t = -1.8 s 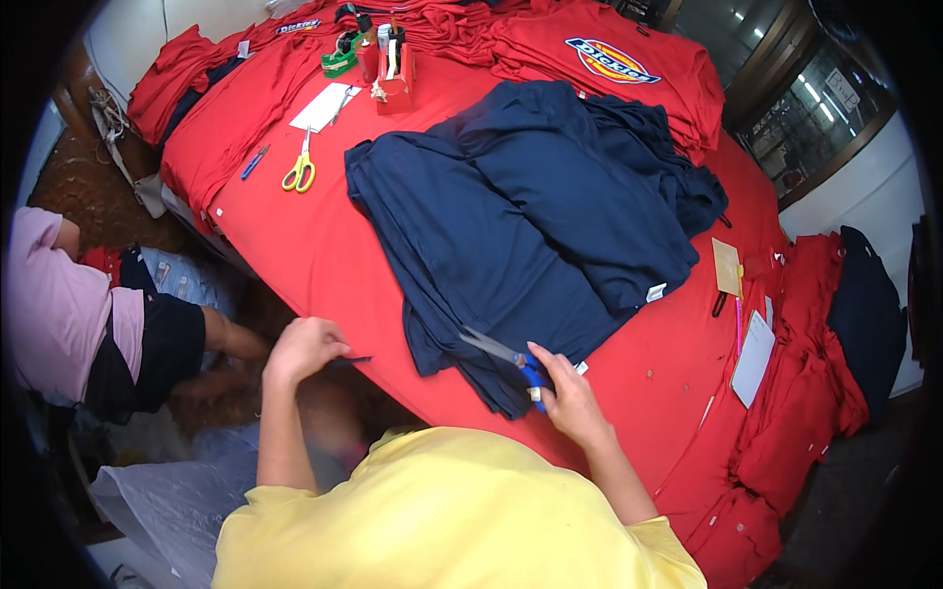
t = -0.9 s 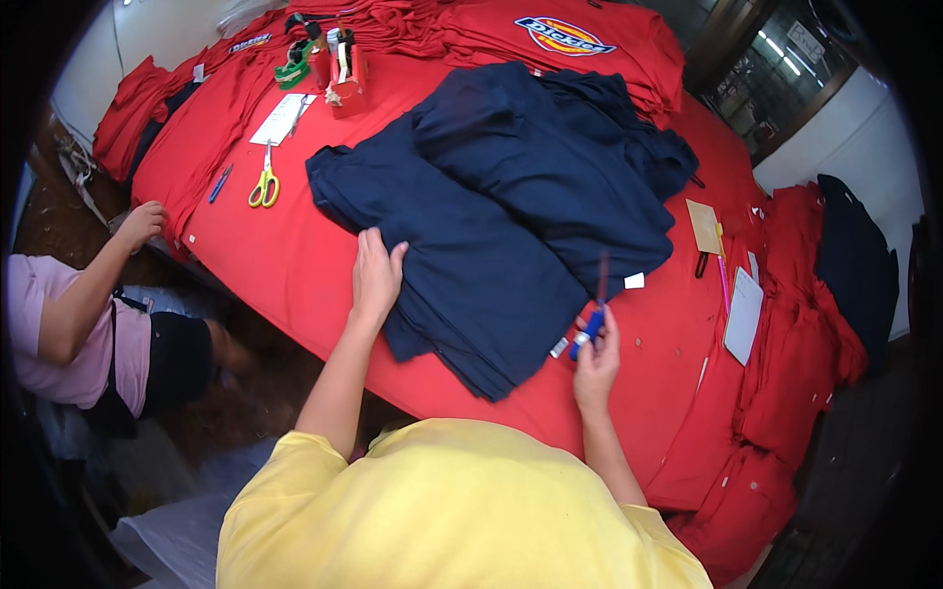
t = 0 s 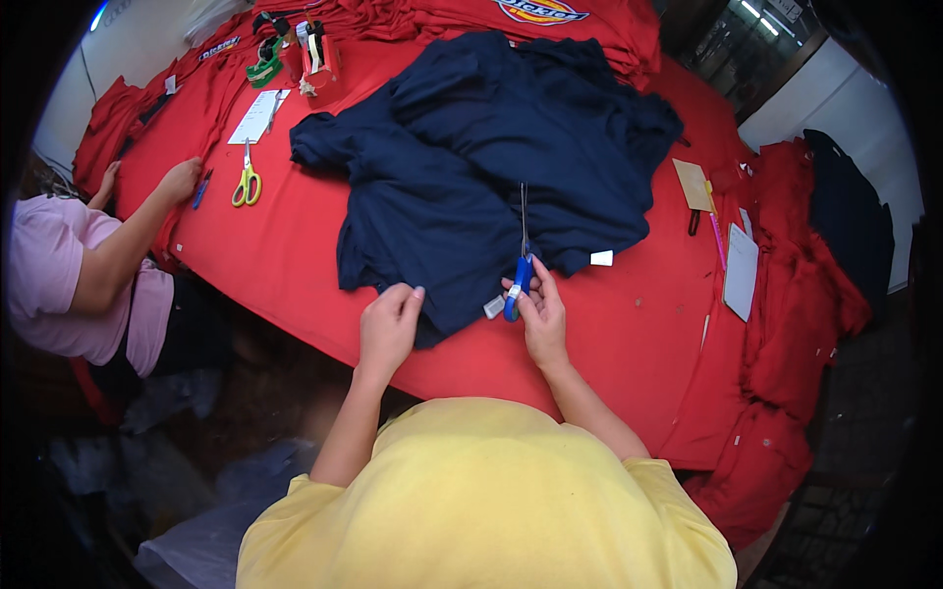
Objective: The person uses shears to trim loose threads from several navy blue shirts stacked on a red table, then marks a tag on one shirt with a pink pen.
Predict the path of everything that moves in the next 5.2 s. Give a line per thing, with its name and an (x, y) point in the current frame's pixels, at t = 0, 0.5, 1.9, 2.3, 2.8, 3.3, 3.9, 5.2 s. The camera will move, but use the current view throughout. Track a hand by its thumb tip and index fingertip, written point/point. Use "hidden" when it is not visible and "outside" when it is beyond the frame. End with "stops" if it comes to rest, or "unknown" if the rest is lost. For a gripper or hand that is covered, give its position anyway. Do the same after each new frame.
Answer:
blue-handled shears: (523, 268) (554, 313) (507, 343) (500, 332) (492, 318) (480, 302) (459, 282) (414, 239)
navy blue shirt: (435, 221) (442, 224) (449, 222) (446, 214) (445, 213) (442, 215) (426, 214) (416, 201)
left hand: (420, 293)/(414, 307) (467, 333)/(466, 309) (471, 306)/(475, 280) (466, 300)/(465, 263) (468, 312)/(456, 255) (451, 285)/(450, 247) (421, 259)/(419, 230) (375, 217)/(372, 185)
right hand: (519, 294)/(531, 258) (547, 344)/(556, 307) (522, 377)/(520, 334) (515, 366)/(509, 323) (509, 349)/(502, 308) (498, 334)/(490, 297) (477, 311)/(468, 278) (432, 262)/(423, 236)

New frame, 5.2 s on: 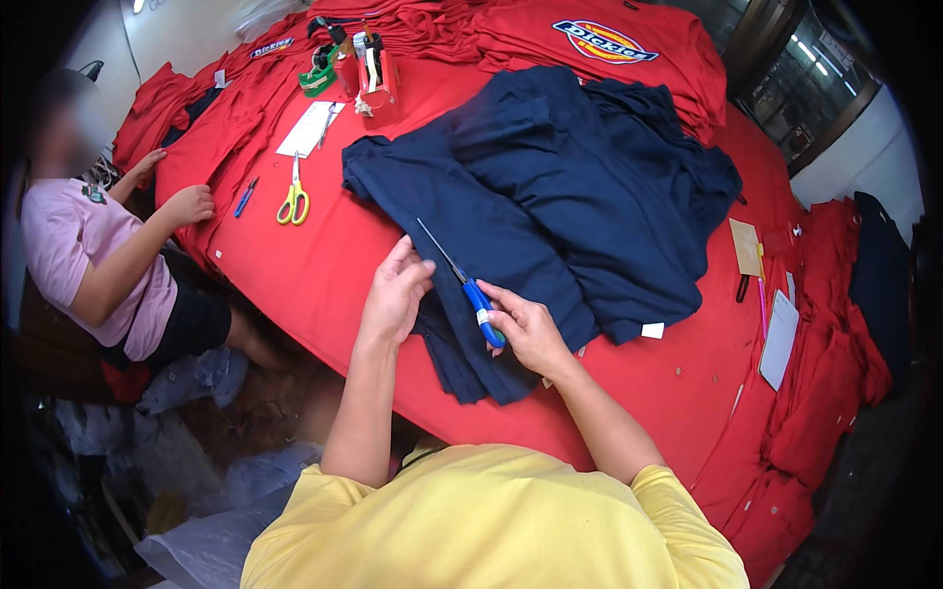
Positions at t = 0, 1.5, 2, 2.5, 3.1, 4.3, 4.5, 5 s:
blue-handled shears: (470, 289) (567, 444) (568, 434) (573, 407) (581, 368) (502, 333) (461, 319) (444, 312)
navy blue shirt: (479, 258) (492, 277) (506, 273) (498, 270) (485, 260) (576, 240) stops
navy blue shirt: hidden hidden hidden hidden (464, 350) (437, 301) (434, 294) (444, 298)
left hand: (432, 264)/(431, 227) (510, 380)/(501, 382) (501, 349)/(496, 351) (506, 354)/(510, 353) (385, 188)/(408, 182) (395, 291)/(401, 294) (394, 284)/(395, 275) (407, 290)/(402, 259)
right hand: (485, 316)/(479, 286) (604, 448)/(569, 444) (605, 445)/(567, 440) (593, 432)/(569, 406) (589, 398)/(585, 351) (512, 364)/(523, 320) (482, 361)/(485, 312) (466, 345)/(462, 305)

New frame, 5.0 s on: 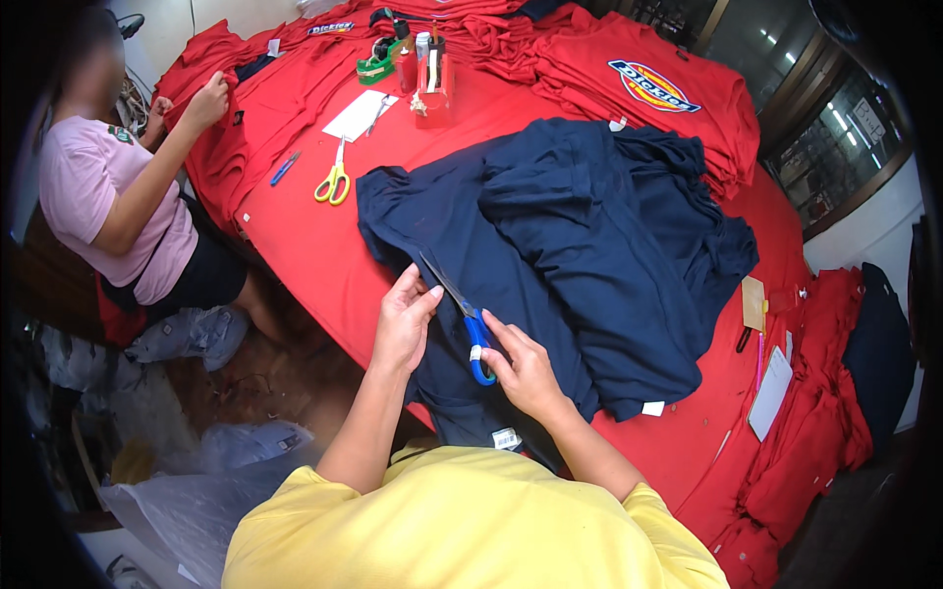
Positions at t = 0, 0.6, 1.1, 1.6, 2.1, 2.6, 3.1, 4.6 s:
blue-handled shears: (470, 315) (477, 306) (464, 282) (467, 280) (465, 268) (461, 265) (466, 262) (471, 254)
left hand: (440, 288)/(438, 258) (445, 283)/(446, 259) (439, 265)/(438, 238) (433, 252)/(434, 230) (424, 238)/(427, 225) (423, 230)/(424, 214) (424, 229)/(424, 205) (433, 237)/(433, 209)
right hand: (485, 350)/(488, 311) (492, 339)/(490, 306) (480, 318)/(481, 281) (480, 315)/(479, 282) (483, 302)/(479, 266) (476, 298)/(478, 258) (483, 294)/(479, 259) (487, 289)/(480, 255)

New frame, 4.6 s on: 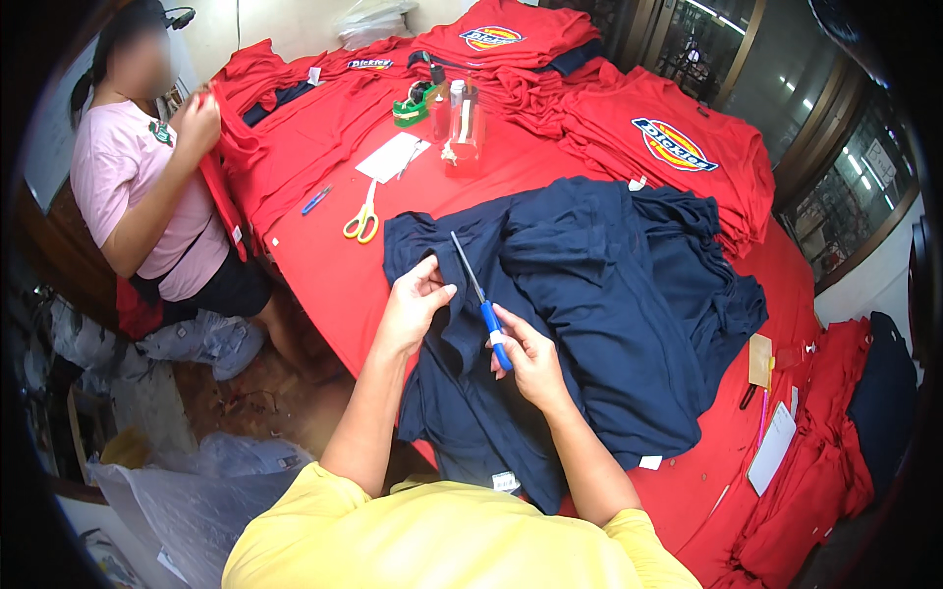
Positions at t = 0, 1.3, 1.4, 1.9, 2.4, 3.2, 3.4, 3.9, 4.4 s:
blue-handled shears: (486, 306) (664, 407) (718, 393) (711, 422) (434, 380) (590, 301) (594, 299) (615, 373) (653, 315)
navy blue shirt: (479, 339) (528, 349) (605, 314) (610, 324) (623, 300) (623, 300) (623, 300) (623, 300) (607, 272)
navy blue shirt: hidden (498, 387) (498, 387) (498, 387) (498, 387) (495, 365) (502, 364) (508, 360) (528, 394)
left hand: (451, 287)/(453, 260) (430, 160)/(431, 159) (499, 148)/(503, 133) (573, 262)/(583, 233) (401, 426)/(444, 418) (474, 308)/(459, 309) (477, 296)/(460, 308) (507, 261)/(501, 264) (525, 181)/(514, 181)
right hand: (498, 340)/(494, 308) (649, 435)/(663, 395) (688, 422)/(708, 391) (678, 456)/(697, 412) (439, 424)/(431, 383) (597, 328)/(604, 298) (603, 332)/(615, 297) (601, 406)/(619, 369) (638, 353)/(674, 316)

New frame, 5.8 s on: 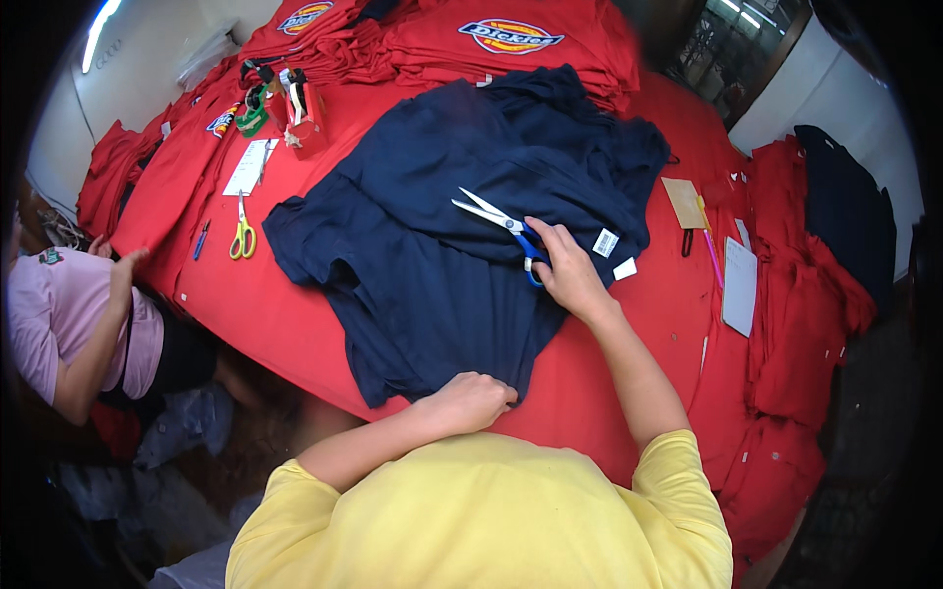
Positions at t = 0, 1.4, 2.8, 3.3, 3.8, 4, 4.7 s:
blue-handled shears: (516, 230) (490, 295) stops
pink pen: (713, 259) (703, 260) (653, 377) (611, 387) (573, 367) (553, 361) (683, 281)
left hand: (510, 409)/(508, 400) (491, 360)/(489, 355) (519, 372)/(525, 362) (540, 400)/(548, 379) (490, 329)/(497, 304) (493, 337)/(504, 311) (486, 348)/(477, 335)
right hand: (543, 254)/(537, 214) (700, 280)/(703, 279) (647, 381)/(656, 358) (597, 377)/(601, 370) (537, 350)/(524, 332) (529, 345)/(514, 333) (656, 279)/(660, 267)

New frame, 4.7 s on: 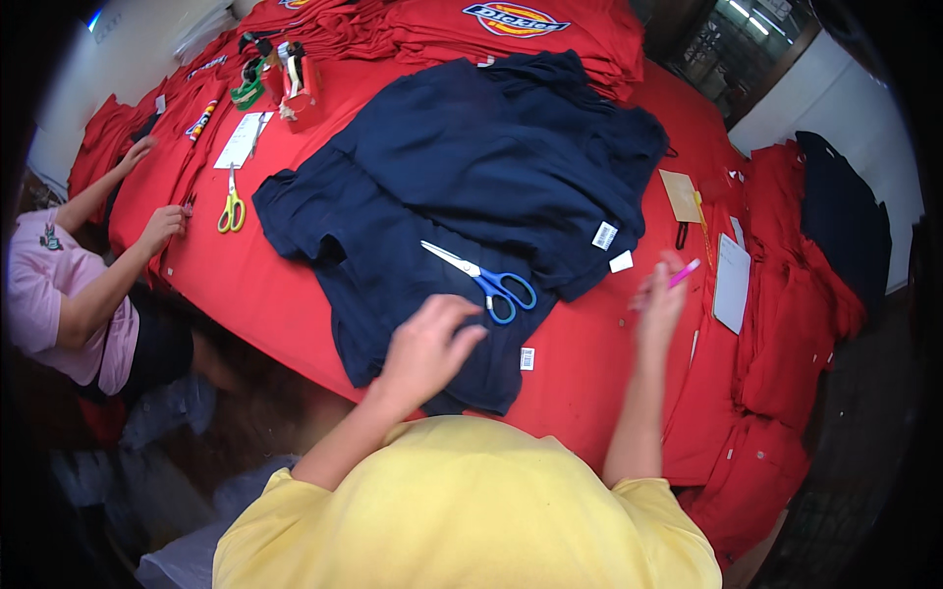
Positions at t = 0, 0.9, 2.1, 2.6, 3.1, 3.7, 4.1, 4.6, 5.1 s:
blue-handled shears: (482, 275) (485, 280) (442, 322) (469, 330) (454, 351) (459, 361) (452, 352) (447, 348) (437, 343)
pink pen: (682, 274) hidden (709, 277) stops
navy blue shirt: (398, 287) (392, 281) (396, 272) stops
left hand: (479, 329)/(470, 316) (402, 326)/(386, 330) (371, 279)/(362, 280) (378, 283)/(367, 283) (377, 293)/(374, 281) (405, 313)/(409, 296) (409, 312)/(413, 297) (413, 321)/(413, 293) (408, 322)/(404, 282)
right hand: (654, 270)/(658, 260) (512, 313)/(504, 279) (454, 363)/(459, 317) (473, 368)/(478, 332) (471, 390)/(476, 344) (478, 394)/(473, 357) (472, 388)/(476, 345) (466, 385)/(469, 341) (462, 378)/(460, 335)

